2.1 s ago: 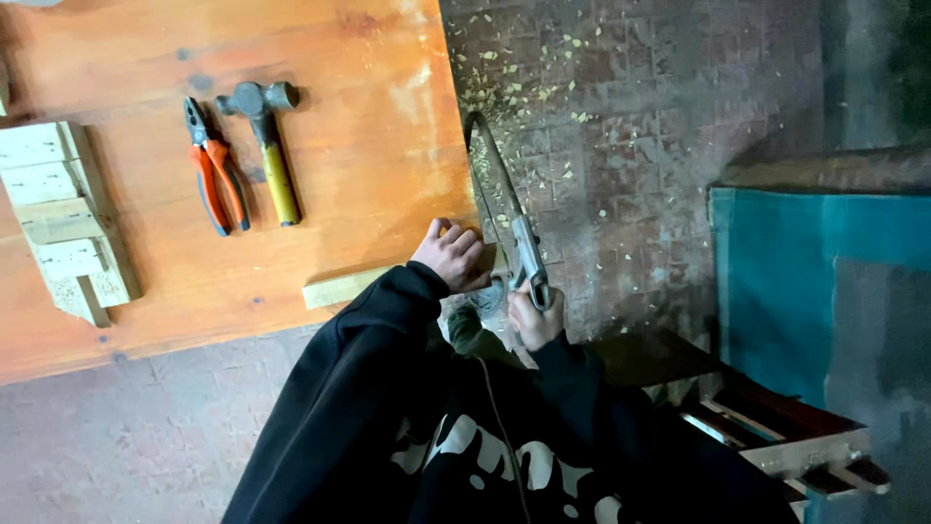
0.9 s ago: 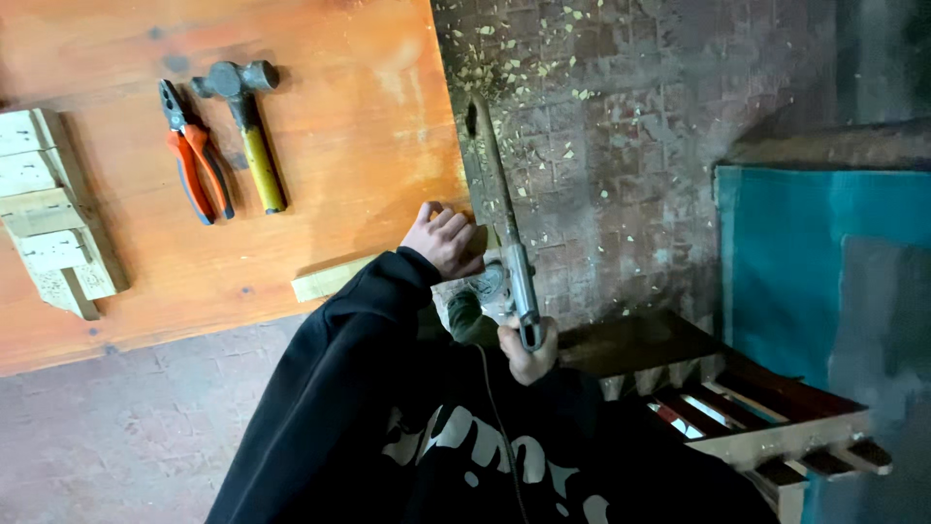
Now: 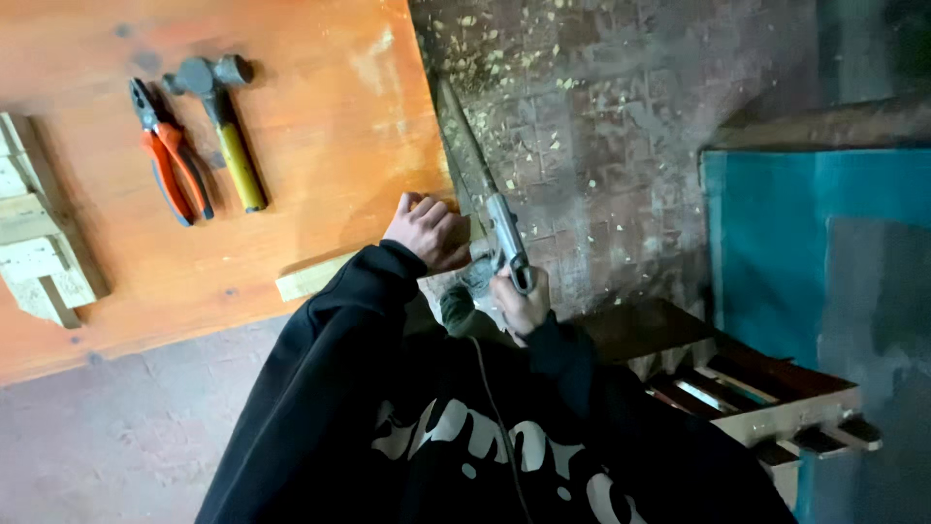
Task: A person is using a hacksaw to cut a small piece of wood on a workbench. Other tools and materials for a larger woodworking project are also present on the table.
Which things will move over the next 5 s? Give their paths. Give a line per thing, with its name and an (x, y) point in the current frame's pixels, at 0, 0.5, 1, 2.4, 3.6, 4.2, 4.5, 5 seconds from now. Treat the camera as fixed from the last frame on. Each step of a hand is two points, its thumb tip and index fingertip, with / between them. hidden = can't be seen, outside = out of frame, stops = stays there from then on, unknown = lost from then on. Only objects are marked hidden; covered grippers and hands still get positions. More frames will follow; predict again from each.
metal hacksaw: (489, 189) (478, 169) (485, 177) (490, 207) (477, 172) (480, 173) (496, 210) (496, 209)
right hand: (491, 279)/(497, 290) (485, 255)/(503, 272) (486, 266)/(496, 277) (491, 301)/(502, 315) (482, 247)/(498, 256) (474, 230)/(489, 247) (500, 277)/(509, 291) (505, 294)/(516, 305)

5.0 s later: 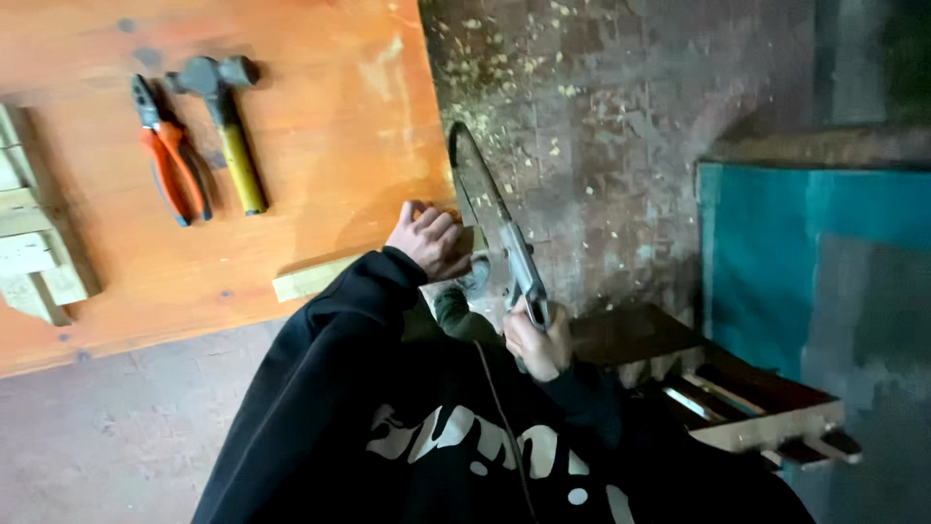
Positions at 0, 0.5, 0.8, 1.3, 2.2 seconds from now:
metal hacksaw: (502, 226) (496, 224) (491, 217) (493, 208) (501, 225)
right hand: (507, 311)/(518, 323) (495, 315)/(505, 319) (491, 310)/(494, 316) (515, 300)/(523, 308) (504, 294)/(509, 315)

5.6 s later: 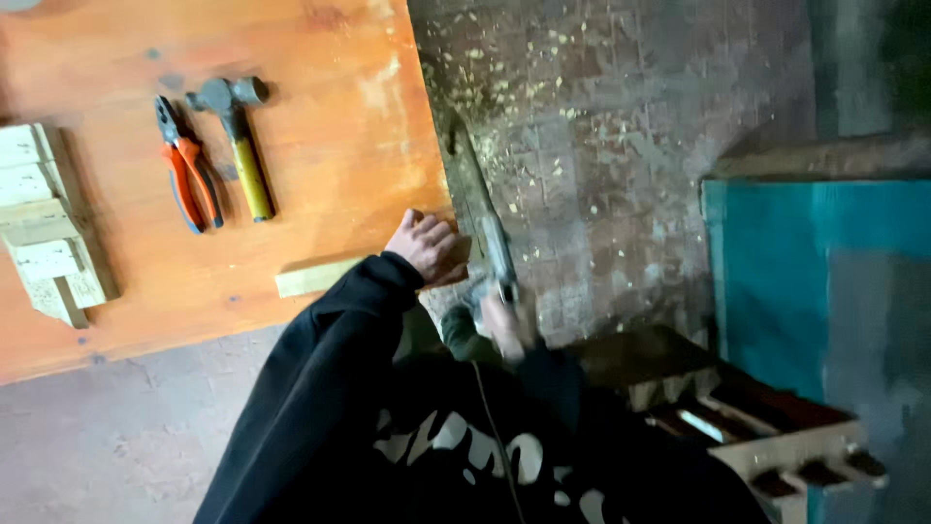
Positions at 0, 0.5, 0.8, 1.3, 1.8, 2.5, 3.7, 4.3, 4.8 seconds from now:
metal hacksaw: (486, 211) (481, 211) (502, 253) (510, 269) (496, 240) (493, 247) (486, 206) (489, 204) (493, 232)
right hand: (501, 300)/(515, 310) (480, 286)/(500, 295) (513, 334)/(518, 344) (514, 363)/(522, 384) (498, 319)/(497, 338) (528, 335)/(525, 360) (484, 299)/(488, 303) (491, 293)/(491, 291) (498, 294)/(501, 317)

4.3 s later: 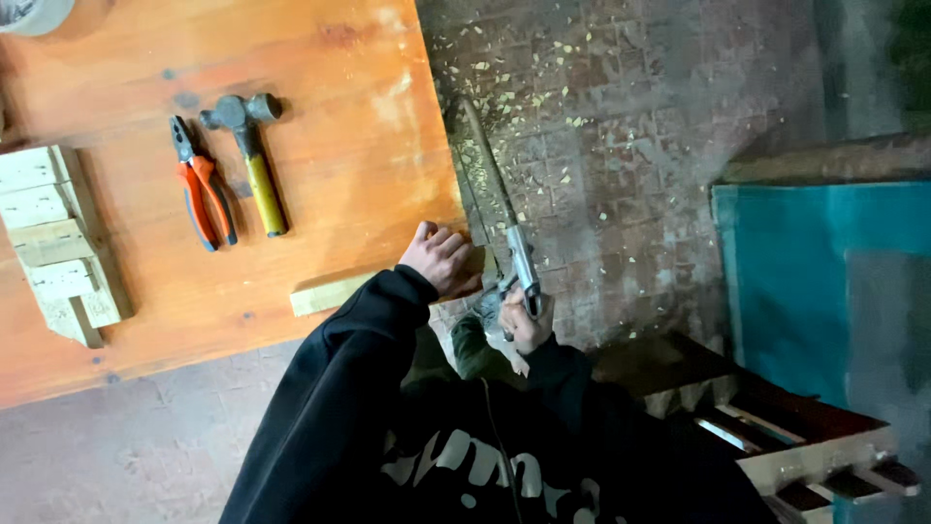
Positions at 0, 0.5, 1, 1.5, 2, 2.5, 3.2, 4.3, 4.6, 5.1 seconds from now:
metal hacksaw: (503, 211) (511, 238) (506, 228) (514, 240) (515, 246) (520, 269) (451, 169) (328, 67) (337, 63) (321, 49)
left hand: (483, 274)/(461, 257) (484, 270)/(459, 260) (486, 271)/(463, 257) (486, 274)/(465, 255) (487, 274)/(463, 260) (485, 273)/(458, 260) (471, 273)/(457, 244) (327, 257)/(317, 238) (333, 242)/(323, 222) (317, 239)/(307, 221)
right hand: (507, 300)/(508, 299) (517, 301)/(521, 324) (497, 291)/(510, 309) (519, 313)/(521, 324) (521, 335)/(523, 337) (515, 349)/(529, 368) (470, 291)/(488, 289) (341, 200)/(365, 181) (353, 203)/(372, 175) (344, 200)/(363, 170)

